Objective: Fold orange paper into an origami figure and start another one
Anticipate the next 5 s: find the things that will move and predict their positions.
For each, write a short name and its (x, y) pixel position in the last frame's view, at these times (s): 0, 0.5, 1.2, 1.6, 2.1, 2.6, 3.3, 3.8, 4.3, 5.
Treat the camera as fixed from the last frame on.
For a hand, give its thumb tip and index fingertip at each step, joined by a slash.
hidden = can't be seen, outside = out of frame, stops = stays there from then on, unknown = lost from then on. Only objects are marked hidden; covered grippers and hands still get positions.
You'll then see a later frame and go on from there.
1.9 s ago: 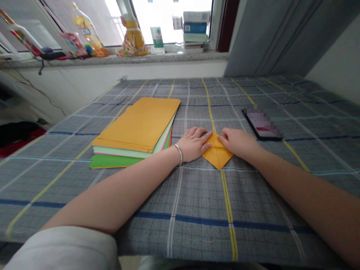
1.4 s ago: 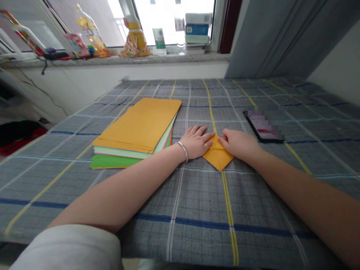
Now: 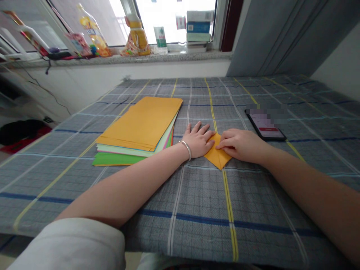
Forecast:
folded orange paper: (219, 149) (219, 149) (219, 149) (220, 149) (220, 149) (218, 146) (220, 145) (219, 147) (221, 144) (223, 142)
right hand: (224, 146)/(217, 150) (226, 147)/(217, 149) (229, 149)/(228, 155) (240, 150)/(234, 155) (245, 145)/(242, 149) (221, 146)/(220, 144) (220, 145)/(220, 146) (219, 148)/(218, 147) (221, 145)/(221, 144) (223, 142)/(222, 141)

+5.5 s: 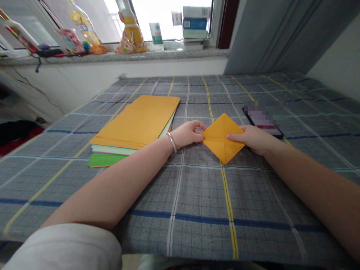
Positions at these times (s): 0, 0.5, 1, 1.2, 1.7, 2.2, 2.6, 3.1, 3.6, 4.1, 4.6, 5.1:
left hand: (201, 141)/(207, 133) (201, 131)/(202, 131) (199, 137)/(198, 138) (202, 136)/(198, 139) (201, 136)/(197, 136) (196, 134)/(199, 135) (202, 137)/(201, 138) (203, 135)/(201, 137) (203, 134)/(198, 137) (197, 134)/(199, 134) (201, 138)/(201, 137) (204, 138)/(199, 140)
right hand: (225, 139)/(224, 137) (225, 133)/(226, 126) (226, 138)/(227, 135) (225, 138)/(225, 135) (225, 137)/(225, 135) (225, 136)/(224, 133) (228, 137)/(231, 136) (225, 137)/(228, 140) (224, 131)/(228, 137) (225, 134)/(222, 129) (226, 135)/(224, 124) (224, 139)/(225, 139)

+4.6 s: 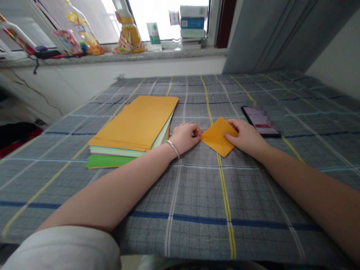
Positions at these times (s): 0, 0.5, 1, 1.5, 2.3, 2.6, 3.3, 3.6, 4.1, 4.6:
left hand: (199, 138)/(199, 137) (202, 138)/(198, 140) (201, 134)/(197, 136) (201, 133)/(196, 135) (193, 132)/(197, 129) (210, 146)/(216, 132) (214, 150)/(217, 138) (206, 145)/(207, 143) (198, 141)/(200, 144) (202, 138)/(197, 141)
right hand: (224, 134)/(222, 124) (222, 138)/(223, 139) (225, 131)/(223, 122) (224, 132)/(219, 129) (224, 132)/(219, 128) (224, 132)/(218, 128) (223, 133)/(219, 127) (224, 133)/(220, 129) (233, 136)/(225, 129) (238, 130)/(229, 132)

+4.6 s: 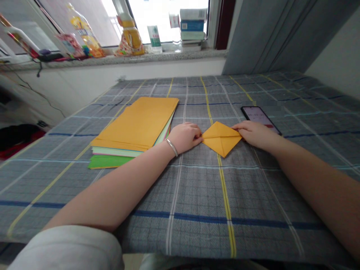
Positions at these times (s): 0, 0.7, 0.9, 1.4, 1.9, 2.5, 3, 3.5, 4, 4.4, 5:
folded orange paper: (221, 138) (220, 136) (220, 137) (219, 137) (219, 137) (221, 129) (221, 131) (221, 130) (221, 132) (220, 136) (219, 137)
left hand: (202, 139)/(197, 141) (198, 138)/(198, 138) (200, 139)/(197, 140) (198, 138)/(196, 140) (196, 137)/(193, 141) (201, 131)/(199, 125) (201, 132)/(199, 132) (201, 130)/(200, 130) (200, 133)/(199, 134) (204, 140)/(205, 140) (206, 140)/(203, 141)
right hand: (238, 130)/(229, 133) (226, 134)/(226, 123) (227, 136)/(229, 135) (226, 137)/(230, 136) (226, 137)/(229, 137) (226, 131)/(231, 130) (228, 135)/(229, 133) (226, 134)/(231, 133) (224, 135)/(232, 134) (228, 138)/(225, 139) (221, 145)/(219, 145)

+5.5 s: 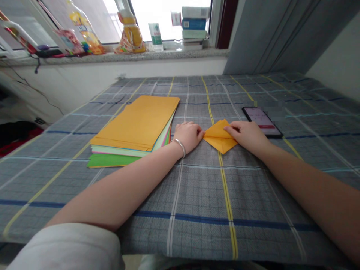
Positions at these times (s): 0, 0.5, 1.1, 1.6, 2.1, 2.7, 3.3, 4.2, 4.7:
left hand: (203, 132)/(200, 135) (203, 131)/(199, 136) (203, 132)/(197, 136) (199, 134)/(197, 131) (214, 148)/(219, 136) (209, 147)/(208, 139) (206, 137)/(198, 140) (216, 150)/(220, 138) (214, 146)/(204, 140)
right hand: (225, 128)/(229, 136) (224, 129)/(228, 133) (225, 129)/(222, 126) (225, 129)/(223, 126) (225, 129)/(223, 126) (226, 130)/(224, 126) (226, 130)/(224, 127) (232, 136)/(223, 140) (245, 140)/(240, 145)

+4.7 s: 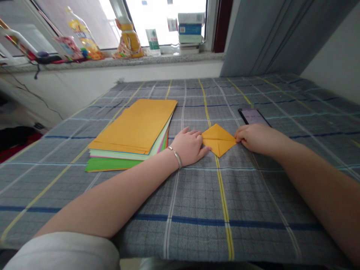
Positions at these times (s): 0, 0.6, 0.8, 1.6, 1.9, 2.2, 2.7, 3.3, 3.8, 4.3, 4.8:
folded orange paper: (218, 140) (217, 140) (219, 133) (212, 130) (218, 132) (218, 124) (218, 127) (214, 117) (213, 137) (214, 143) (215, 145)
left hand: (211, 148)/(202, 142) (201, 138)/(194, 140) (209, 140)/(203, 131) (210, 142)/(208, 143) (207, 139)/(213, 138) (208, 138)/(210, 136) (204, 134)/(207, 132) (194, 121)/(194, 111) (195, 133)/(196, 132) (197, 140)/(203, 137) (208, 156)/(209, 146)
right hand: (242, 141)/(237, 146) (228, 137)/(227, 134) (230, 131)/(229, 133) (220, 139)/(220, 124) (229, 134)/(228, 130) (229, 132)/(231, 133) (226, 136)/(226, 137) (232, 121)/(232, 119) (226, 134)/(229, 133) (227, 140)/(222, 134) (223, 145)/(213, 134)

